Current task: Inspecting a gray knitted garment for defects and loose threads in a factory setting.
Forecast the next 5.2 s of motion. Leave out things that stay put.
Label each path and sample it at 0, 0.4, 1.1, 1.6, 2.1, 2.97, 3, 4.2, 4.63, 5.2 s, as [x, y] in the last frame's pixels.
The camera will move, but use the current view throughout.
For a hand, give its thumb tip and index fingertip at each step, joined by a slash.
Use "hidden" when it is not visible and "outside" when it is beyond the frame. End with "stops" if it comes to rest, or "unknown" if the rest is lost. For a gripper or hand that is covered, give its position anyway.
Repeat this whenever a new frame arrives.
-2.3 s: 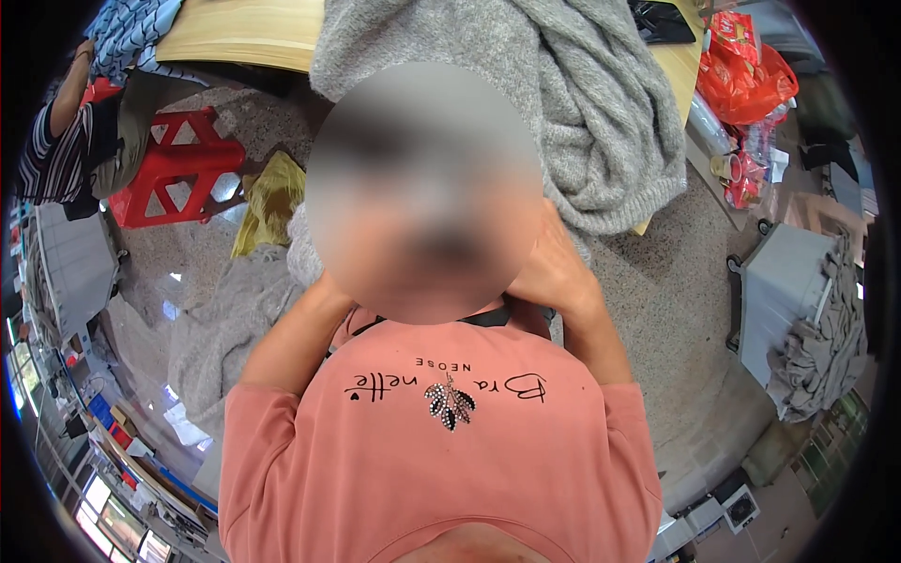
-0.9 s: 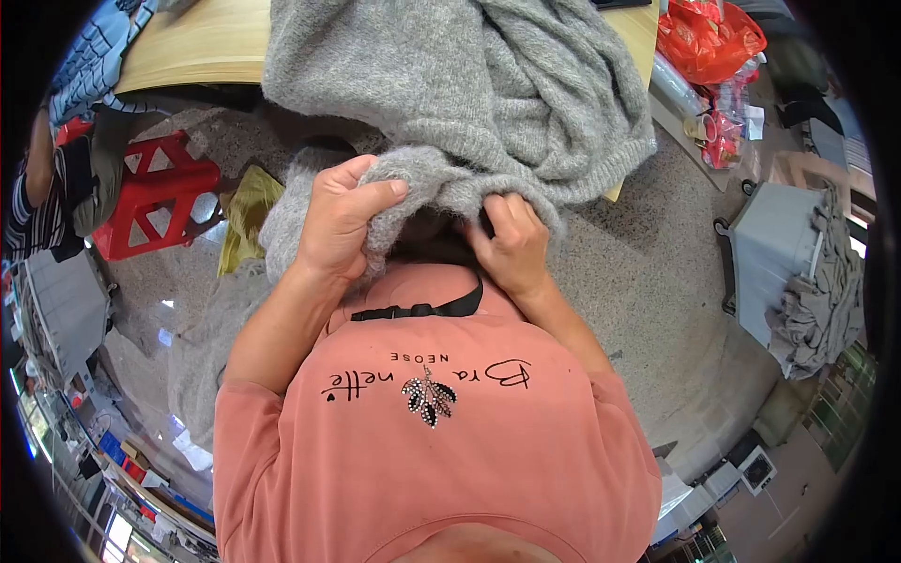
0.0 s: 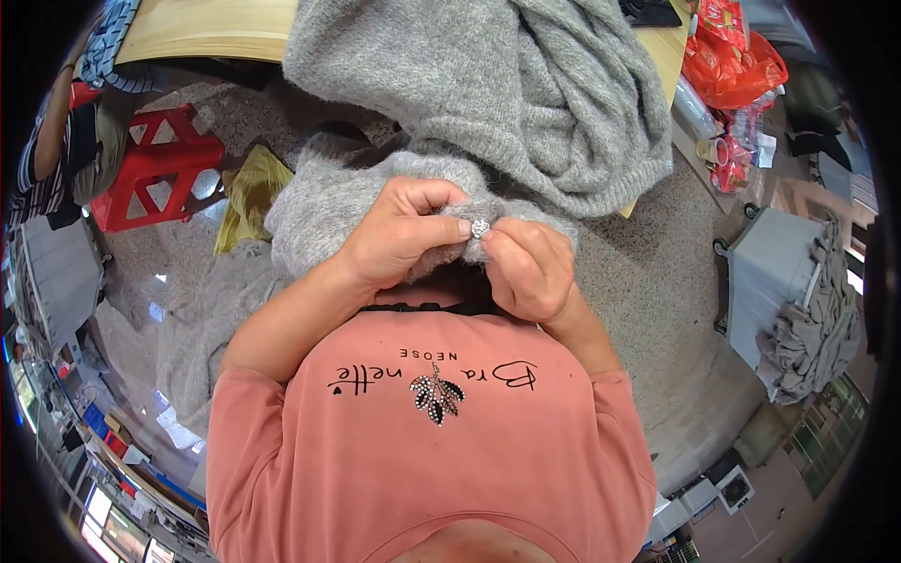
gray knitted cardigan: [380, 194] [375, 193] [401, 184] [397, 185] [397, 182] [401, 179] [400, 180] [414, 195] [415, 189] [415, 197]
left hand: [469, 224]/[474, 221] [458, 214]/[468, 214] [435, 214]/[443, 214] [443, 227]/[447, 230] [437, 205]/[439, 216] [442, 215]/[443, 212] [442, 214]/[443, 211] [434, 210]/[432, 211] [435, 209]/[433, 207] [452, 217]/[452, 213]
right hand: [491, 244]/[487, 233] [487, 240]/[478, 226] [454, 263]/[475, 230] [462, 234]/[467, 212] [456, 228]/[452, 224] [452, 215]/[445, 217] [453, 213]/[446, 214] [477, 270]/[491, 233] [479, 236]/[488, 208] [464, 276]/[459, 259]

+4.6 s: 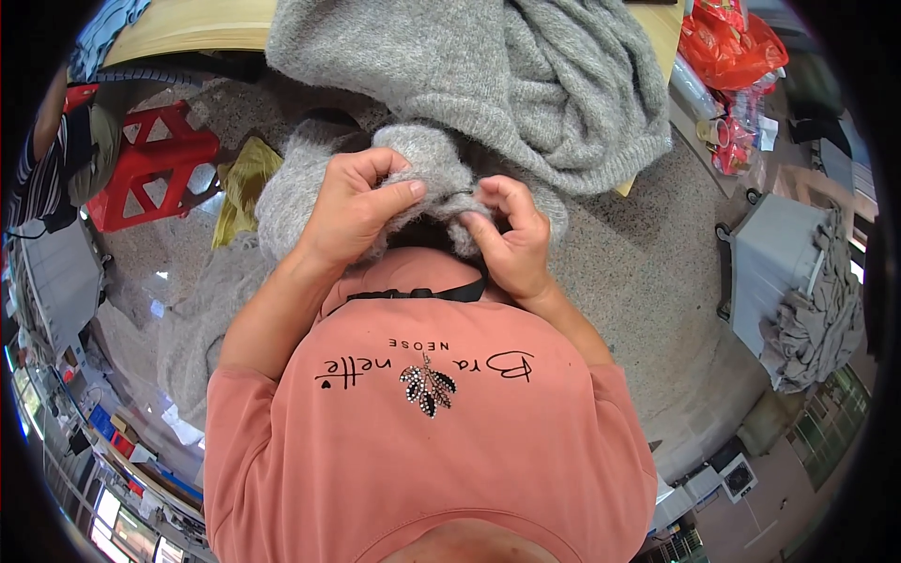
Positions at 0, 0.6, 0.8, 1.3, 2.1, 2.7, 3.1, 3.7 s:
gray knitted cardigan: [401, 169] [400, 176] [387, 171] [379, 171] [361, 174] [355, 183] [358, 183] [350, 178]
left hand: [421, 188]/[419, 187] [440, 196]/[439, 192] [445, 203]/[446, 201] [428, 198]/[431, 192] [422, 183]/[424, 177] [420, 188]/[426, 183] [414, 185]/[419, 182] [415, 156]/[421, 154]
right hand: [470, 216]/[478, 187] [453, 257]/[447, 238] [447, 241]/[444, 226] [454, 216]/[452, 204] [439, 186]/[432, 173] [441, 194]/[431, 177] [438, 191]/[434, 185] [442, 164]/[443, 166]

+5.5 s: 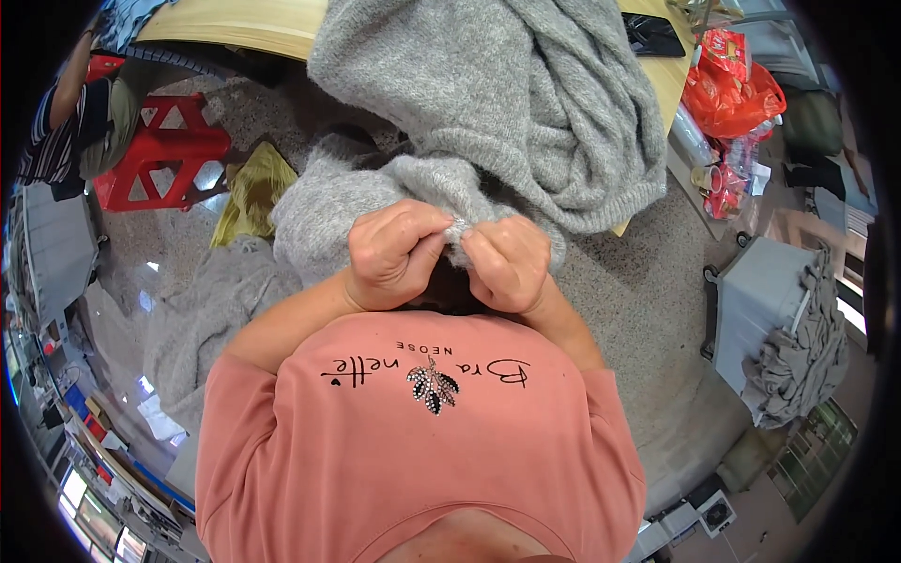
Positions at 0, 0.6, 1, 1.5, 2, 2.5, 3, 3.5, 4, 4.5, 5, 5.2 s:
gray knitted cardigan: [387, 200] [389, 191] [390, 191] [394, 198] [396, 197] [401, 197] [406, 184] [333, 210] [344, 210] [413, 193] [418, 190] [415, 184]
left hand: [440, 229]/[445, 223] [446, 229]/[450, 222] [438, 223]/[446, 219] [438, 230]/[447, 226] [444, 232]/[450, 228] [452, 238]/[455, 234] [385, 211]/[399, 196] [439, 224]/[438, 215] [429, 194]/[426, 199] [405, 179]/[407, 181] [380, 171]/[390, 169] [388, 175]/[393, 174]
right hand: [468, 243]/[469, 235] [468, 233]/[468, 221] [472, 236]/[471, 217] [468, 248]/[472, 237] [474, 246]/[480, 232] [472, 235]/[479, 225] [508, 215]/[501, 197] [451, 232]/[447, 218] [486, 214]/[499, 202] [469, 235]/[476, 221] [505, 255]/[507, 241] [530, 225]/[527, 210]

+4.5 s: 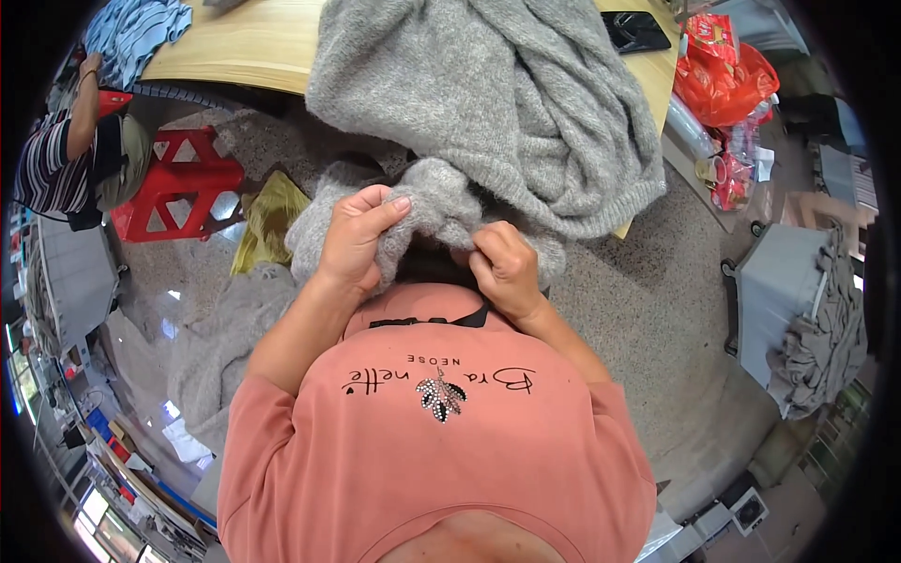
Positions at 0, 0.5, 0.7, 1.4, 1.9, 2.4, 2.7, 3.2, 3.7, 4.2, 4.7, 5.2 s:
gray knitted cardigan: [415, 214] [419, 211] [415, 206] [403, 220] [400, 216] [353, 234] [354, 228] [366, 219] [403, 203] stops
left hand: [405, 202]/[407, 204] [381, 195]/[390, 193] [389, 199]/[393, 198] [448, 251]/[448, 252] [420, 198]/[417, 199] [475, 243]/[466, 242] [462, 244]/[466, 242] [453, 224]/[458, 223] [438, 235]/[437, 218] stops
right hand: [474, 250]/[479, 236] [509, 267]/[510, 253] [531, 236]/[526, 221] [550, 239]/[544, 227] [536, 224]/[528, 211] [475, 252]/[467, 250] [472, 250]/[465, 246] [469, 236]/[461, 234] [439, 235]/[436, 230] stops

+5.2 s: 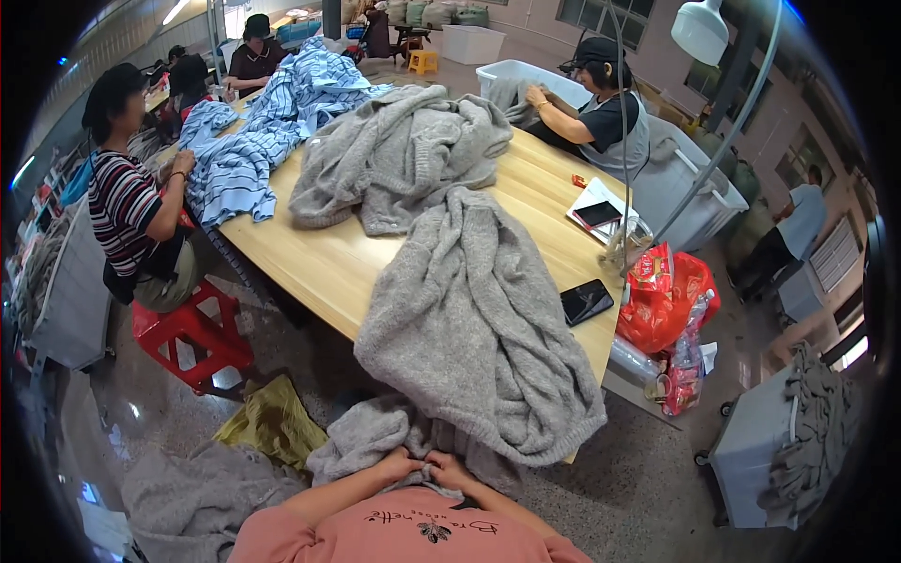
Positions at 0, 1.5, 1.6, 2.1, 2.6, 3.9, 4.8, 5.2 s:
gray knitted cardigan: [394, 439] [392, 439] [393, 439] [392, 438] [390, 440] [380, 445] [408, 432] [412, 424]
left hand: [426, 467]/[426, 457] [423, 464]/[427, 460] [423, 464]/[426, 460] [425, 464]/[427, 461] [425, 463]/[429, 455] [429, 462]/[427, 461] [430, 447]/[429, 447] [441, 440]/[437, 438]
right hand: [427, 468]/[423, 462] [428, 467]/[425, 461] [428, 467]/[425, 461] [428, 467]/[426, 462] [430, 466]/[429, 461] [435, 466]/[428, 468] [444, 460]/[446, 449] [448, 452]/[454, 443]

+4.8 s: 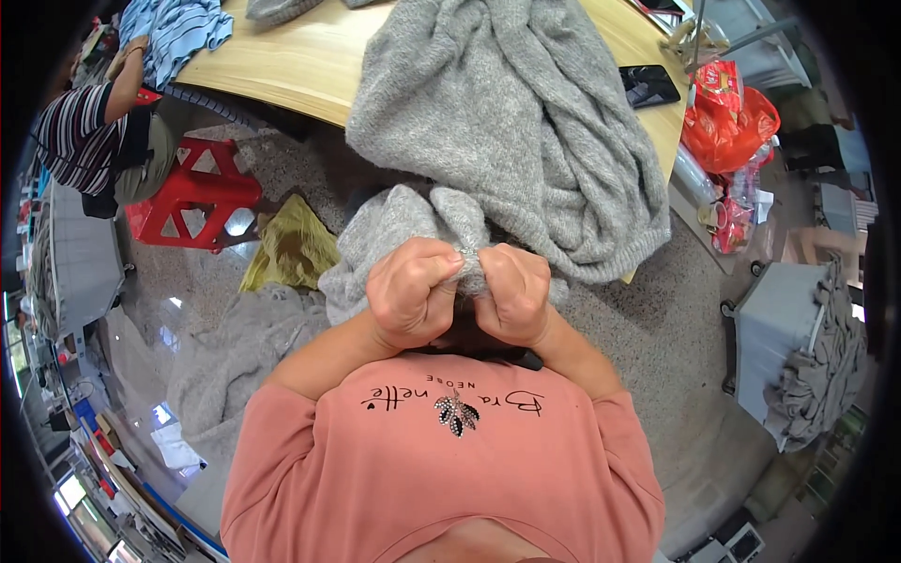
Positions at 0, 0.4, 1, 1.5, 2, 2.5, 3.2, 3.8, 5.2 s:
gray knitted cardigan: [422, 239] [427, 227] [436, 235] [450, 235] [445, 280] [413, 278] [132, 482] hidden hidden
gray knitted cardigan: [507, 124] [507, 124] [507, 124] [507, 124] [507, 124] [507, 124] [507, 124] [507, 124] [459, 422]
left hand: [456, 259]/[453, 261] [471, 248]/[465, 248] [460, 271]/[446, 267] [443, 243]/[456, 227] [392, 214]/[403, 209] [324, 224]/[331, 217] unknown
right hand: [476, 276]/[478, 261] [482, 264]/[490, 251] [472, 267]/[476, 250] [508, 244]/[510, 222] [471, 360]/[460, 359] [472, 375]/[470, 359] [442, 336]/[436, 322] [523, 225]/[539, 202] [746, 450]/[770, 429]

